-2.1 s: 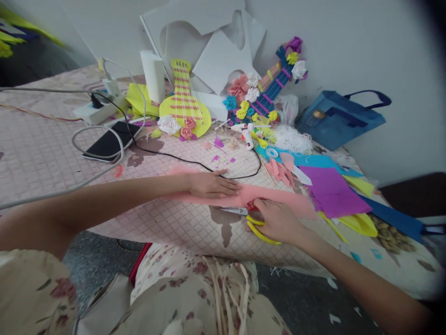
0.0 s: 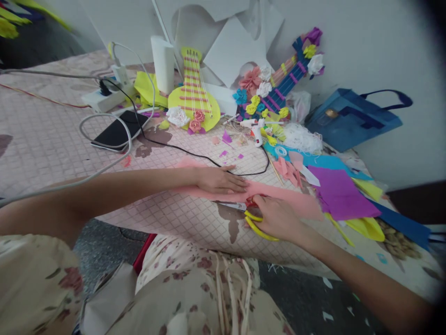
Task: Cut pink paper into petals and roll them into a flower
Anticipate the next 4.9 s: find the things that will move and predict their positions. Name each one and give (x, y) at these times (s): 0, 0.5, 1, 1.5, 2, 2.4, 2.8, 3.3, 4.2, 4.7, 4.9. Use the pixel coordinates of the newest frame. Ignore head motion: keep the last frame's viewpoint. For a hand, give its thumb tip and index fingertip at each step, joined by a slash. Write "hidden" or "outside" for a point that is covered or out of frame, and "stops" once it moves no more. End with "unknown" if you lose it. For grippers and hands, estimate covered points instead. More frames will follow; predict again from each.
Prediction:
scissors with red and yellow handles: (247, 207) (249, 208) (242, 207) (242, 206) (238, 207) (236, 205) (233, 205) (233, 204) (226, 204) stops
right hand: (247, 220)/(254, 205) (250, 219)/(256, 207) (243, 217)/(250, 205) (242, 217)/(249, 205) (238, 218)/(247, 204) (235, 216)/(244, 204) (233, 216)/(243, 204) (233, 215)/(243, 204) (226, 213)/(235, 202) stops

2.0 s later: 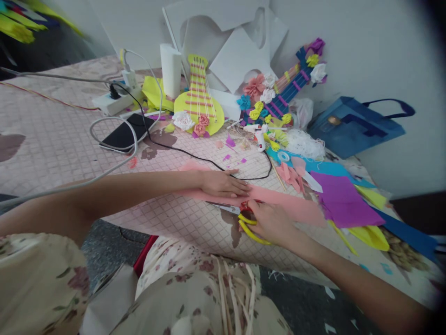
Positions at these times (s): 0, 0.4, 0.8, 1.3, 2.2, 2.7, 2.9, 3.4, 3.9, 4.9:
scissors with red and yellow handles: (241, 211) (239, 209) (236, 209) (236, 208) (229, 207) (227, 208) (228, 208) (226, 207) (222, 205) (218, 205)
long pink paper strip: (254, 194) (254, 193) (253, 192) (253, 192) (255, 193) (255, 194) (254, 193) (245, 190) (244, 189) (241, 189)
left hand: (236, 198)/(252, 198) (236, 198)/(252, 198) (236, 198)/(253, 198) (236, 197)/(252, 197) (235, 197)/(253, 196) (237, 197)/(254, 194) (236, 193)/(254, 191) (205, 188)/(224, 187) stops
right hand: (241, 222)/(250, 209) (238, 220)/(247, 208) (236, 220)/(246, 208) (236, 219)/(245, 208) (229, 217)/(238, 206) (228, 219)/(237, 207) (227, 220)/(237, 208) (228, 218)/(236, 207) (221, 216)/(232, 207) (217, 216)/(229, 205)

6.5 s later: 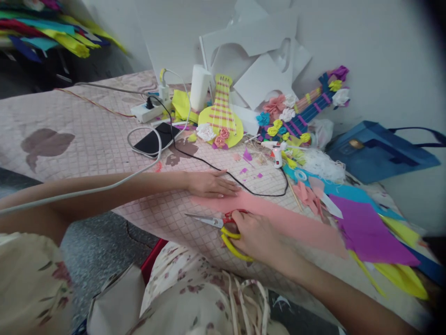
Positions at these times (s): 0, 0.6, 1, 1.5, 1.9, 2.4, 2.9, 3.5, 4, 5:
scissors with red and yellow handles: (224, 225) (274, 247) (309, 213) (294, 197) (288, 200) (280, 200) (361, 164) (414, 131) (334, 179) (336, 203)
long pink paper strip: (261, 206) (267, 213) (261, 209) (260, 210) (251, 231) (240, 258) (260, 222) (260, 223) (260, 207) (258, 204)
pink paper offcut: hidden hidden hidden hidden (253, 205) (247, 205) (311, 184) (358, 163) (341, 161) (341, 161)
left hand: (222, 197)/(240, 198) (243, 202)/(245, 194) (247, 194)/(246, 194) (249, 193)/(245, 196) (246, 240)/(256, 252) (242, 253)/(236, 250) (248, 213)/(238, 211) (252, 198)/(244, 196) (250, 183)/(242, 184) (235, 169)/(234, 167)
right hand: (228, 234)/(235, 224) (282, 252)/(281, 246) (306, 220)/(309, 216) (295, 204)/(296, 202) (287, 207)/(291, 205) (281, 207)/(282, 203) (362, 177)/(363, 171) (395, 138)/(414, 142) (332, 184)/(337, 183) (336, 207)/(340, 202)

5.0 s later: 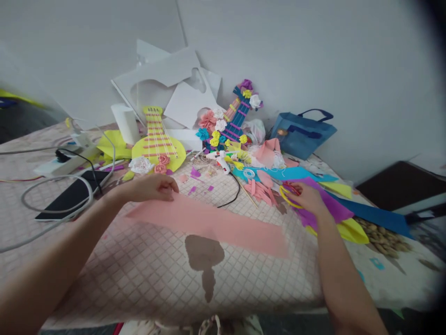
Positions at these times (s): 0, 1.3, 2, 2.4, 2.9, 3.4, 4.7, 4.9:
scissors with red and yellow handles: (284, 188) (278, 180) (273, 180) (272, 180) (269, 182) stops
long pink paper strip: (208, 223) (208, 244) (204, 250) (209, 236) (201, 240) (201, 240) (186, 192) (188, 193)
left hand: (173, 197)/(176, 194) (215, 278)/(217, 272) (165, 173)/(164, 171) (193, 159)/(195, 153) (178, 219)/(199, 204) (214, 324)/(224, 319) (176, 179)/(175, 174) (180, 182)/(176, 169)
right hand: (285, 191)/(287, 186) (278, 186)/(282, 180) (273, 187)/(276, 181) (271, 187)/(273, 181) (268, 188)/(270, 181) (268, 189)/(269, 181) (268, 193)/(267, 185) (269, 193)/(267, 185)

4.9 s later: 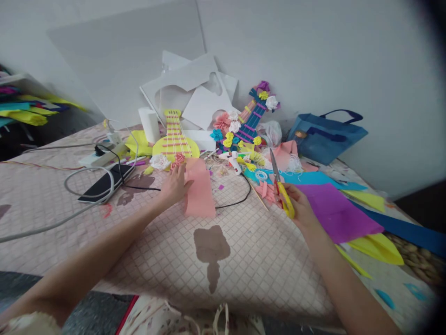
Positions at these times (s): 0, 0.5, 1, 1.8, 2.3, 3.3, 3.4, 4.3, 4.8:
scissors with red and yellow handles: (280, 185) (280, 184) (259, 199) (245, 207) (252, 200) (261, 196) stops
long pink paper strip: (199, 189) (200, 188) (191, 204) (176, 231) (176, 232) (209, 223) (206, 226) (209, 222) (212, 224)
left hand: (193, 178)/(189, 166) (200, 220)/(203, 221) unknown
right hand: (280, 195)/(279, 187) (279, 194)/(277, 189) (266, 206)/(257, 204) (247, 217)/(247, 208) (255, 208)/(260, 202) (239, 196)/(229, 190) (231, 202)/(228, 194) (234, 199)/(233, 208) (238, 195)/(237, 206)

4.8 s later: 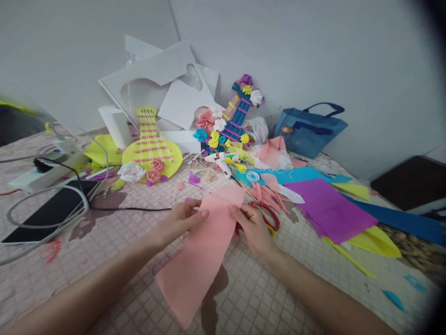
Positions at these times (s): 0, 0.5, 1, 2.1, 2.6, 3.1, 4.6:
long pink paper strip: (203, 249) (192, 261) (182, 267) (169, 272) (169, 270) (169, 271) (166, 281)
left hand: (210, 215)/(212, 217) (189, 260)/(201, 255) (207, 218)/(206, 218) (202, 231)/(202, 232) (201, 234)/(200, 235) (203, 224)/(202, 234) (205, 239)/(210, 243)
right hand: (232, 208)/(232, 220) (228, 216)/(227, 229) (219, 225)/(220, 222) (219, 230)/(220, 242) (217, 238)/(221, 245) (217, 237)/(223, 248) (248, 208)/(228, 206)

